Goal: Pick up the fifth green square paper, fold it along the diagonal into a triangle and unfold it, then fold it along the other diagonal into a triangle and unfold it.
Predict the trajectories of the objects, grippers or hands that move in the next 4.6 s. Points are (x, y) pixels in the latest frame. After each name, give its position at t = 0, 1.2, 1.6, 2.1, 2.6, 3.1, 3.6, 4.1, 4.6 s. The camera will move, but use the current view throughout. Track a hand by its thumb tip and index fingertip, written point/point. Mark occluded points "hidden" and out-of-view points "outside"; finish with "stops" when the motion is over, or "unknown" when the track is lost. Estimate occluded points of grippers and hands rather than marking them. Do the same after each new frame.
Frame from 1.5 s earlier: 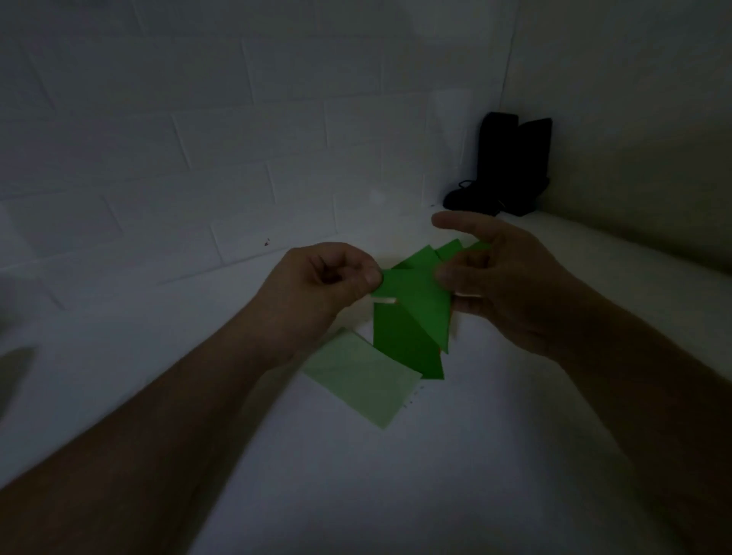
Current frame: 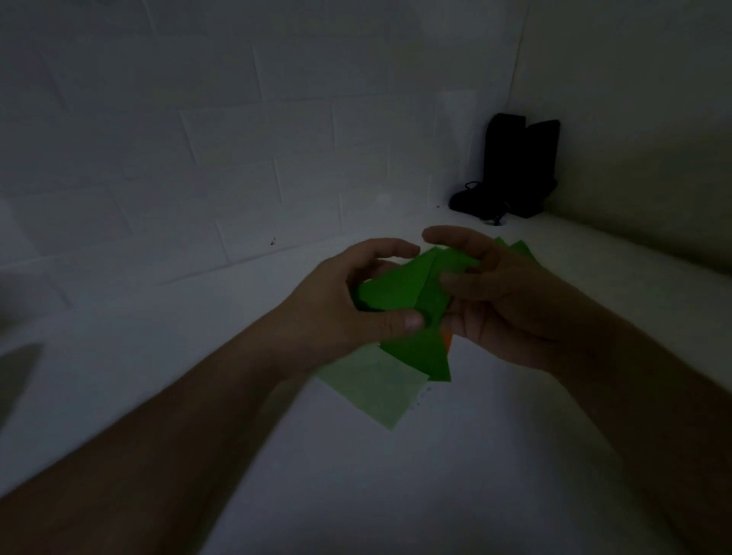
green square paper: (414, 287) (395, 286) (392, 284) (393, 283) (410, 241) (412, 245) (414, 238) (411, 236) (424, 246)
left hand: (426, 328)/(417, 255) (396, 275)/(374, 227) (381, 272)/(375, 211) (381, 272)/(381, 214) (364, 276)/(394, 255) (387, 275)/(388, 260) (393, 271)/(384, 262) (394, 271)/(376, 248) (403, 289)/(404, 283)
right hand: (440, 282)/(418, 238) (419, 289)/(420, 283) (433, 285)/(413, 295) (419, 312)/(405, 292) (429, 271)/(430, 264) (427, 272)/(431, 261) (429, 271)/(433, 273) (433, 266)/(458, 237) (418, 292)/(420, 244)

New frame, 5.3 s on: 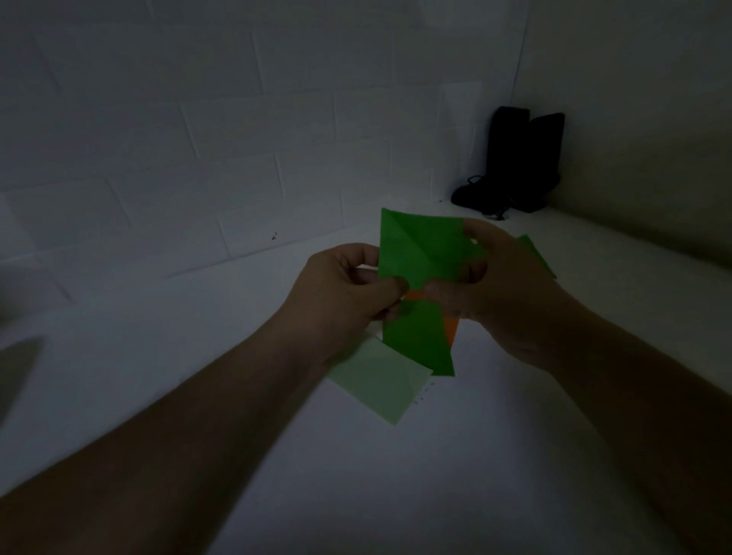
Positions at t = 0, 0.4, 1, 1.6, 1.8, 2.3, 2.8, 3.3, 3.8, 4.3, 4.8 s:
green square paper: (421, 248) (415, 250) (409, 251) (413, 253) (414, 253) (429, 244) (426, 243) (400, 246) (422, 277) (432, 297) (437, 295)
left hand: (398, 290)/(398, 277) (396, 289)/(396, 276) (412, 299)/(404, 258) (415, 300)/(402, 256) (411, 302)/(398, 258) (399, 292)/(387, 252) (408, 286)/(394, 248) (389, 278)/(392, 251) (388, 274)/(370, 209) (399, 278)/(373, 211) (405, 283)/(383, 218)
right hand: (423, 294)/(438, 230) (425, 296)/(434, 231) (421, 299)/(418, 246) (430, 311)/(415, 238) (434, 308)/(426, 235) (448, 296)/(445, 224) (431, 301)/(429, 231) (430, 286)/(442, 213) (435, 286)/(433, 211) (412, 321)/(399, 285) (410, 319)/(405, 295)

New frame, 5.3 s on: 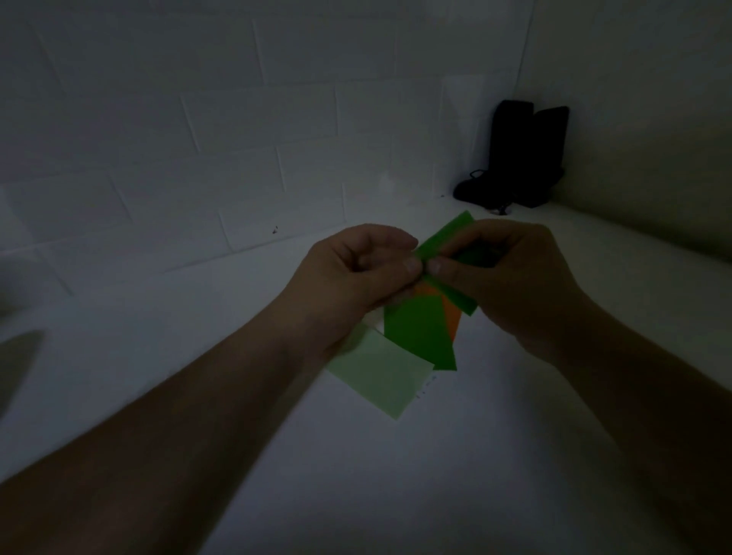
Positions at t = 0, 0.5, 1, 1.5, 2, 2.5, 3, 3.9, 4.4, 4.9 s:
green square paper: (453, 249) (445, 275) (442, 311) (440, 314) (441, 316) (441, 316) (445, 326) (431, 308) (434, 318) (434, 331)
left hand: (413, 267)/(413, 252) (403, 282)/(413, 266) (395, 275)/(405, 271) (406, 286)/(408, 268) (407, 284)/(409, 274) (405, 285)/(406, 274) (410, 291)/(409, 263) (401, 278)/(395, 242) (413, 291)/(408, 245) (418, 309)/(418, 239)
right hand: (431, 267)/(439, 260) (419, 286)/(416, 262) (414, 297)/(426, 280) (418, 278)/(425, 279) (424, 280)/(436, 280) (422, 288)/(428, 259) (419, 300)/(416, 262) (429, 302)/(418, 230) (425, 302)/(423, 230) (417, 315)/(415, 233)

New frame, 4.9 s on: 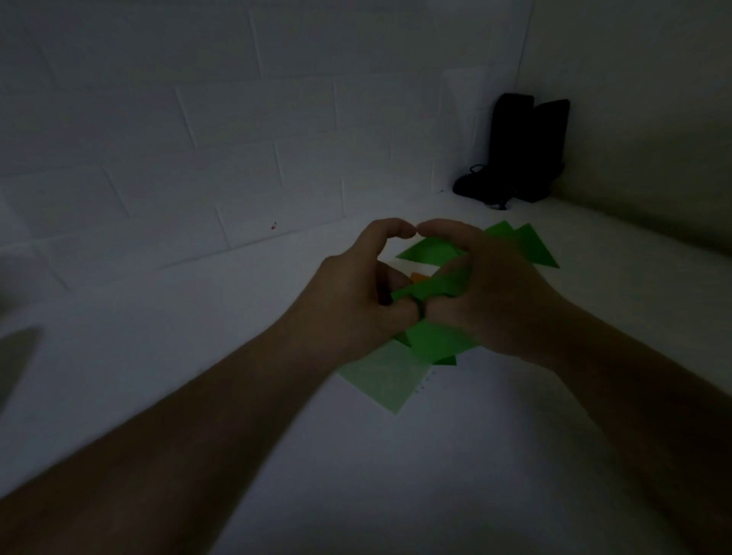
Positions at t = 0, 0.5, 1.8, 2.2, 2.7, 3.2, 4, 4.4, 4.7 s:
green square paper: (433, 326) (437, 323) (423, 237) (429, 237) (435, 277) (444, 302) (452, 300) (427, 272) (415, 266)
left hand: (417, 304)/(417, 233) (407, 299)/(405, 207) (397, 257)/(398, 242) (397, 256)/(400, 233) (395, 263)/(406, 247) (398, 271)/(411, 252) (404, 288)/(411, 277) (399, 281)/(397, 278) (393, 260)/(394, 263)
right hand: (416, 310)/(414, 227) (426, 306)/(417, 224) (435, 253)/(443, 248) (436, 255)/(456, 243) (438, 255)/(434, 245) (431, 279)/(429, 267) (434, 270)/(433, 245) (442, 262)/(436, 251) (438, 256)/(433, 235)

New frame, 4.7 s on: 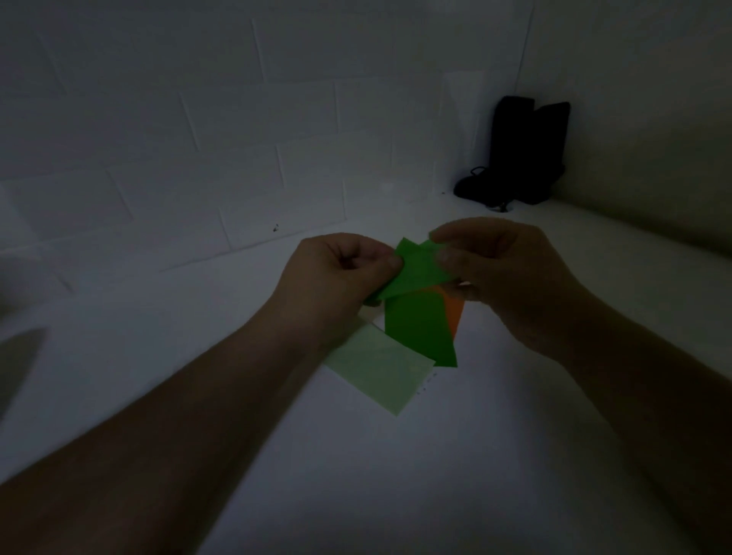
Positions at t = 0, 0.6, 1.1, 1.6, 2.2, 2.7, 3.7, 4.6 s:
green square paper: (416, 268) (435, 247) (440, 244) (432, 242) (423, 241) (423, 241) (434, 245) (417, 250)
left hand: (394, 262)/(395, 265) (406, 255)/(412, 250) (409, 290)/(424, 254) (400, 290)/(423, 261) (391, 278)/(409, 261) (391, 286)/(405, 275) (392, 289)/(407, 275) (370, 278)/(375, 254)
right hand: (439, 258)/(434, 237) (419, 279)/(414, 253) (427, 281)/(421, 244) (435, 267)/(446, 214) (459, 244)/(477, 198) (467, 235)/(490, 191) (437, 282)/(445, 228) (462, 262)/(462, 215)

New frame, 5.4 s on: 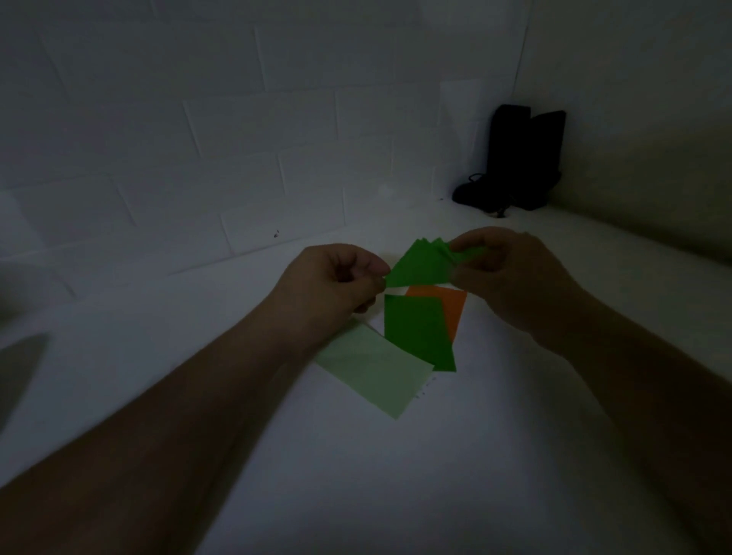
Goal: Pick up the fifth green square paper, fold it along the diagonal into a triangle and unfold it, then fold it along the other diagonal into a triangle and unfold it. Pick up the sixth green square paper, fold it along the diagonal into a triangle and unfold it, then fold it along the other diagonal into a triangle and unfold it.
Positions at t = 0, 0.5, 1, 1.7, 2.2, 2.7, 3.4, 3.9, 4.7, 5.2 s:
green square paper: (421, 268) (494, 247) (486, 268) (479, 248) (479, 248) (479, 248) (479, 248) (479, 248) hidden hidden
green square paper: (419, 331) (419, 331) (419, 329) (421, 331) (429, 295) (456, 266) (393, 263) (393, 258) (419, 244) (406, 245)
orange square paper: (451, 304) (451, 304) (451, 304) (451, 304) (451, 304) (444, 340) (430, 345) stops
pale green paper sheet: (377, 366) (377, 366) (377, 366) (377, 366) (377, 366) (378, 398) (372, 384) stops
left hand: (375, 284)/(384, 276) (398, 299)/(396, 279) (410, 328)/(400, 289) (399, 318)/(399, 300) (411, 282)/(410, 267) (421, 365)/(430, 325) (372, 258)/(367, 271) (366, 251)/(369, 247) (386, 263)/(387, 259) (378, 264)/(379, 263)
right hand: (449, 270)/(451, 250) (507, 267)/(514, 256) (515, 275)/(520, 265) (528, 242)/(528, 238) (425, 295)/(413, 266) (454, 265)/(467, 222) (425, 274)/(425, 207) (413, 308)/(401, 258) (441, 256)/(446, 249) (443, 261)/(447, 202)

